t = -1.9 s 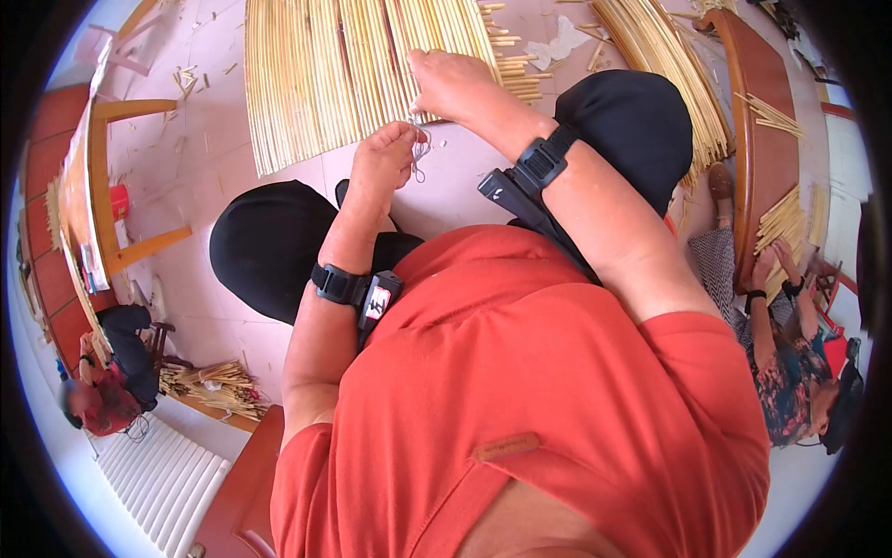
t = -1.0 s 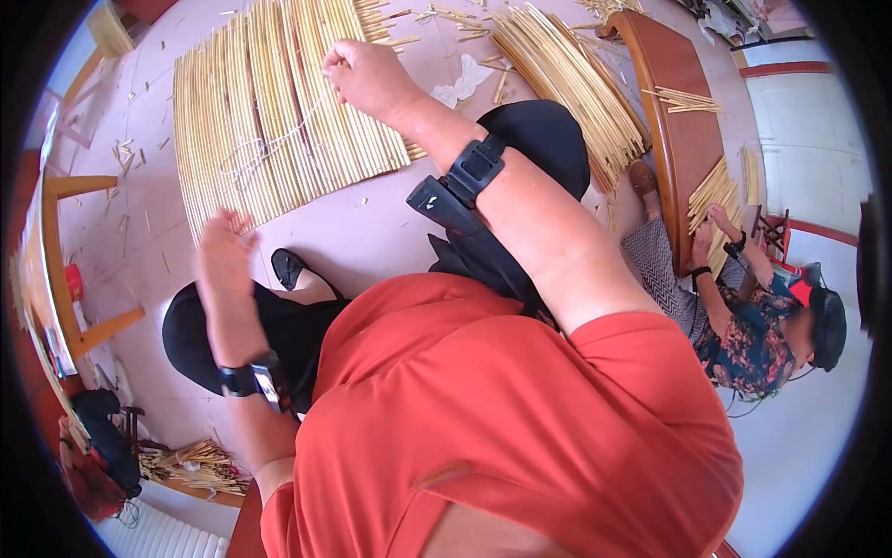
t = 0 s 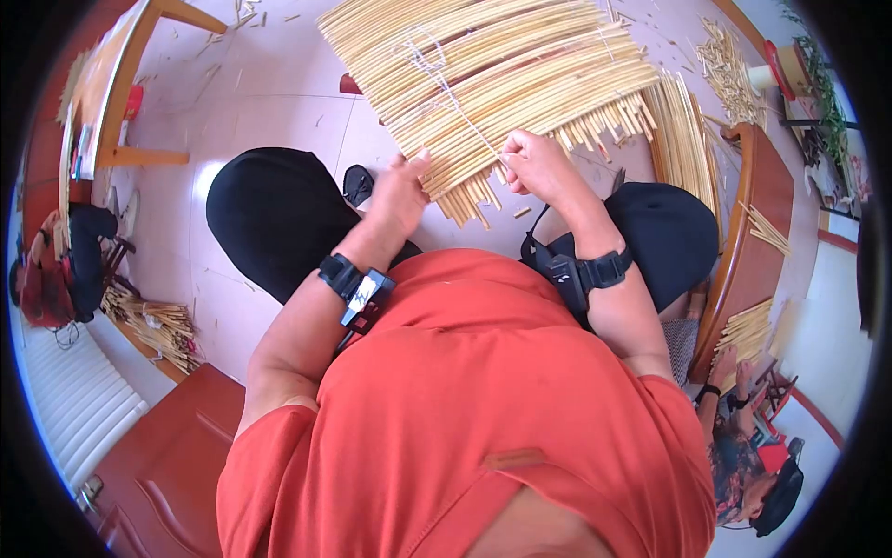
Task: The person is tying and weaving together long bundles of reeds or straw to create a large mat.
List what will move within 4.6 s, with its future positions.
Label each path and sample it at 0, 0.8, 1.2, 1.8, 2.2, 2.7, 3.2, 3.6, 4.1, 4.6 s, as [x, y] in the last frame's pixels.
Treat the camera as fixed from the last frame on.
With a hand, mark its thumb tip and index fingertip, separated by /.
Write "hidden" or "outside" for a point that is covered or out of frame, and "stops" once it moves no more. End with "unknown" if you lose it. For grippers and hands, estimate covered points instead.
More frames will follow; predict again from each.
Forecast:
woven reed mat: [488, 77] [467, 66] [453, 63] [454, 65] [462, 63] [458, 58] [495, 33] [623, 151] [599, 192] [615, 163]
white string with needle: [439, 77] [414, 60] [403, 57] [406, 59] [402, 50] [408, 51] [457, 91] [528, 220] [545, 232] [532, 214]
left hand: [419, 146]/[428, 141] [403, 133]/[417, 134] [403, 131]/[417, 130] [404, 131]/[418, 131] [404, 129]/[421, 127] [421, 130]/[425, 120] [427, 136]/[406, 122] [488, 220]/[485, 201] [515, 240]/[511, 222] [502, 223]/[506, 192]
right hand: [505, 157]/[504, 159] [429, 118]/[432, 120] [404, 108]/[409, 112] [405, 108]/[411, 110] [393, 106]/[401, 105] [393, 115]/[399, 112] [470, 113]/[472, 101] [538, 232]/[535, 234] [559, 249]/[546, 245] [541, 234]/[527, 223]

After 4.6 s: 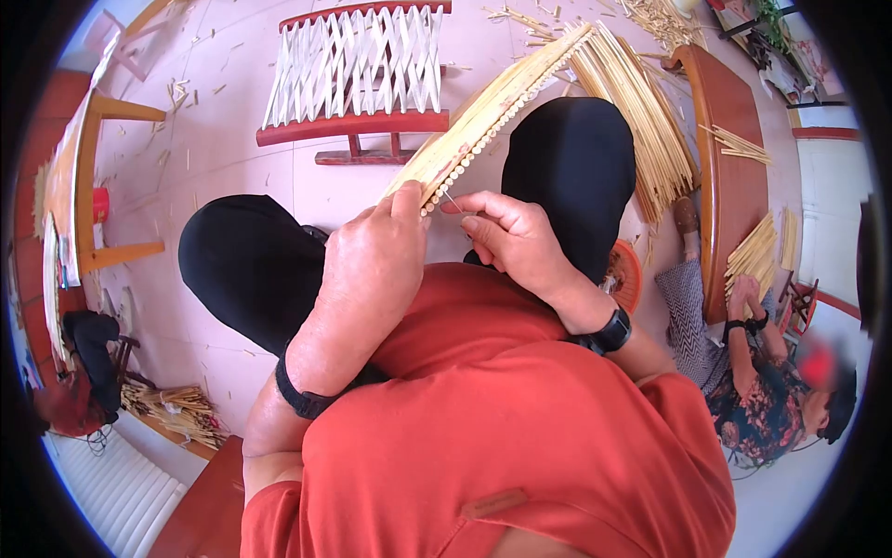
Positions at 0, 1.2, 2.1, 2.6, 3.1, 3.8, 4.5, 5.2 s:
woven reed mat: [488, 119] [431, 103] [415, 117] [419, 114] [431, 109] [435, 122] [439, 120] hidden
white string with needle: [450, 205] [396, 160] [405, 146] [405, 146] [413, 144] [422, 163] [409, 150] hidden
left hand: [419, 224]/[412, 192] [378, 124]/[345, 122] [374, 125]/[339, 130] [377, 125]/[344, 130] [384, 129]/[351, 136] [377, 174]/[372, 150] [382, 165]/[378, 152] unknown
right hand: [464, 222]/[449, 215] [425, 162]/[414, 149] [413, 158]/[394, 128] [411, 154]/[392, 120] [419, 149]/[402, 127] [434, 183]/[417, 173] [418, 154]/[407, 160] [429, 194]/[417, 197]

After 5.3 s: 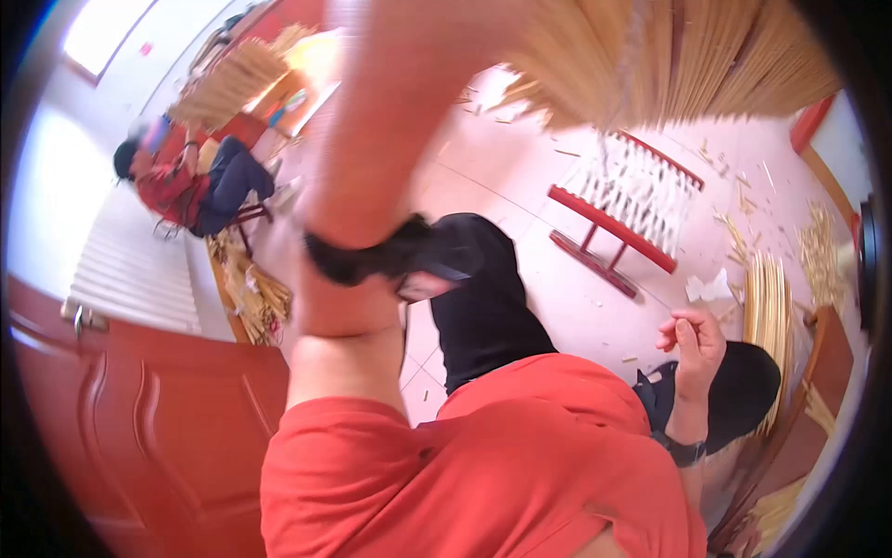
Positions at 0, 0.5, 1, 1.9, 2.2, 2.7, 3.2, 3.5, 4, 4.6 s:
woven reed mat: [662, 56] [638, 177] [630, 174] [630, 176] [629, 178] [629, 176] [638, 193] [640, 203] [639, 199] [645, 190]
white string with needle: [624, 77] hidden hidden hidden hidden hidden [611, 242] [607, 232] [606, 242] [583, 253]
left hand: outside [614, 240]/[617, 230] [599, 254]/[604, 244] [584, 232]/[590, 236] [602, 241]/[605, 242] [600, 240]/[604, 241] [606, 239]/[604, 234] [605, 237]/[604, 231] [599, 236]/[606, 241] [596, 232]/[600, 229]
right hand: [678, 320]/[671, 319] [645, 334]/[640, 334] [615, 304]/[610, 304] [644, 262]/[646, 237] [622, 255]/[621, 242] [611, 245]/[615, 242] [614, 242]/[615, 242] [612, 213]/[615, 210] [612, 243]/[616, 241] [591, 223]/[591, 218]

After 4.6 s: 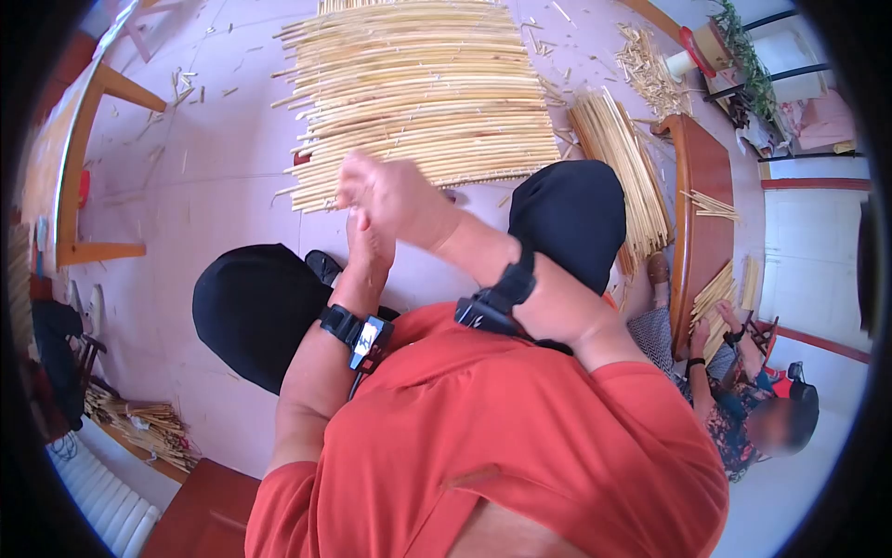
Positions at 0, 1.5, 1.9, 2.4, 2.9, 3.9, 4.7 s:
woven reed mat: [415, 100] [433, 115] stops
white string with needle: [365, 230] [403, 211] [408, 188] [388, 151] [399, 158] [391, 158] [377, 169]
left hand: [372, 185]/[376, 176] [386, 233]/[377, 224] [398, 180]/[398, 175] [356, 148]/[349, 143] [395, 172]/[390, 170] [355, 132]/[348, 120] [354, 154]/[363, 156]
right hand: [351, 206]/[349, 199] [412, 176]/[414, 172] [412, 173]/[405, 151] [417, 173]/[405, 142] [416, 171]/[408, 149] [416, 174]/[409, 157] [413, 176]/[411, 157]

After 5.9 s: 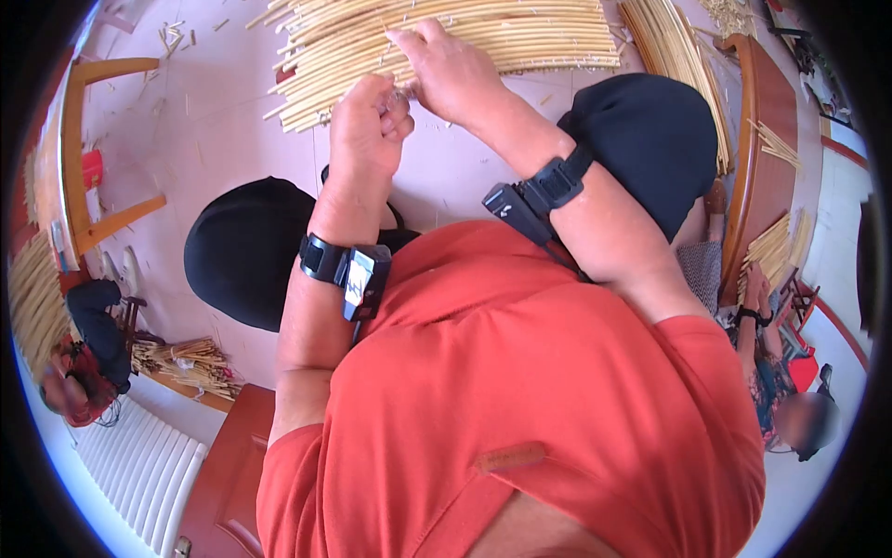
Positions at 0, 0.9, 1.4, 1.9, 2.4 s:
white string with needle: [396, 98] outside outside [423, 38] [434, 49]
left hand: [388, 74]/[376, 94] [456, 40]/[454, 31] [470, 14]/[471, 16] outside [435, 1]/outside
right hand: [414, 88]/[397, 39] outside [514, 4]/outside [489, 25]/[480, 28] [486, 77]/[485, 82]

